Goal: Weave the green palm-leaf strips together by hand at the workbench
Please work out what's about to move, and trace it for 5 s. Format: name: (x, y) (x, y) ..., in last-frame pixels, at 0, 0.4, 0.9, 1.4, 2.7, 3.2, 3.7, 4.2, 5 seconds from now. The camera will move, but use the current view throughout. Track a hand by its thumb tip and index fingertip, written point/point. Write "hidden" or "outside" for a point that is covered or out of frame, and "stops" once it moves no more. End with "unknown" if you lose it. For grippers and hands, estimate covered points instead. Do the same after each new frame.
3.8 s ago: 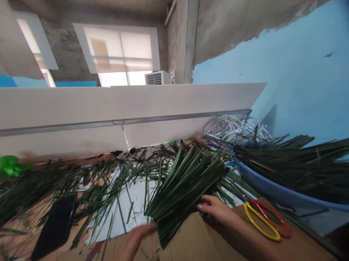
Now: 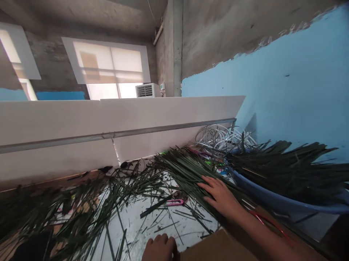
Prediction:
green fan palm leaf: (196, 176) (199, 183) stops
short green palm-leaf strip: (154, 207) (154, 207) (154, 207) (159, 205) (148, 207) (164, 202) (168, 205) (168, 204) (159, 196)
left hand: (170, 254)/(176, 252) outside/(174, 256) outside (154, 213)/(155, 215) (153, 207)/(152, 207) (165, 214)/(164, 220) (169, 218)/(165, 224) (166, 216)/(164, 223) (159, 210)/(158, 213)
right hand: (208, 197)/(198, 185) (193, 210)/(183, 201) (187, 211)/(179, 206) (172, 201)/(168, 203) (162, 222)/(163, 223) (162, 202)/(165, 204) (169, 188)/(174, 196) (171, 186)/(173, 192) (169, 193)/(168, 192)

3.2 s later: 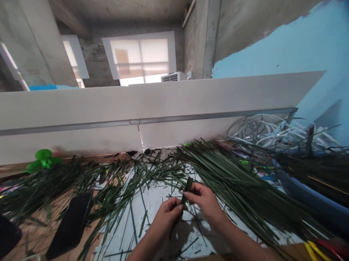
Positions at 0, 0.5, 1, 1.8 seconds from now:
short green palm-leaf strip: (186, 193) (190, 197) (189, 195) (180, 185)
left hand: (187, 205)/(184, 211) (191, 210)/(186, 215) (188, 207)/(184, 214) (179, 199)/(177, 202)
right hand: (183, 192)/(186, 195) (193, 179)/(198, 189) (194, 177)/(197, 184) (191, 184)/(190, 184)

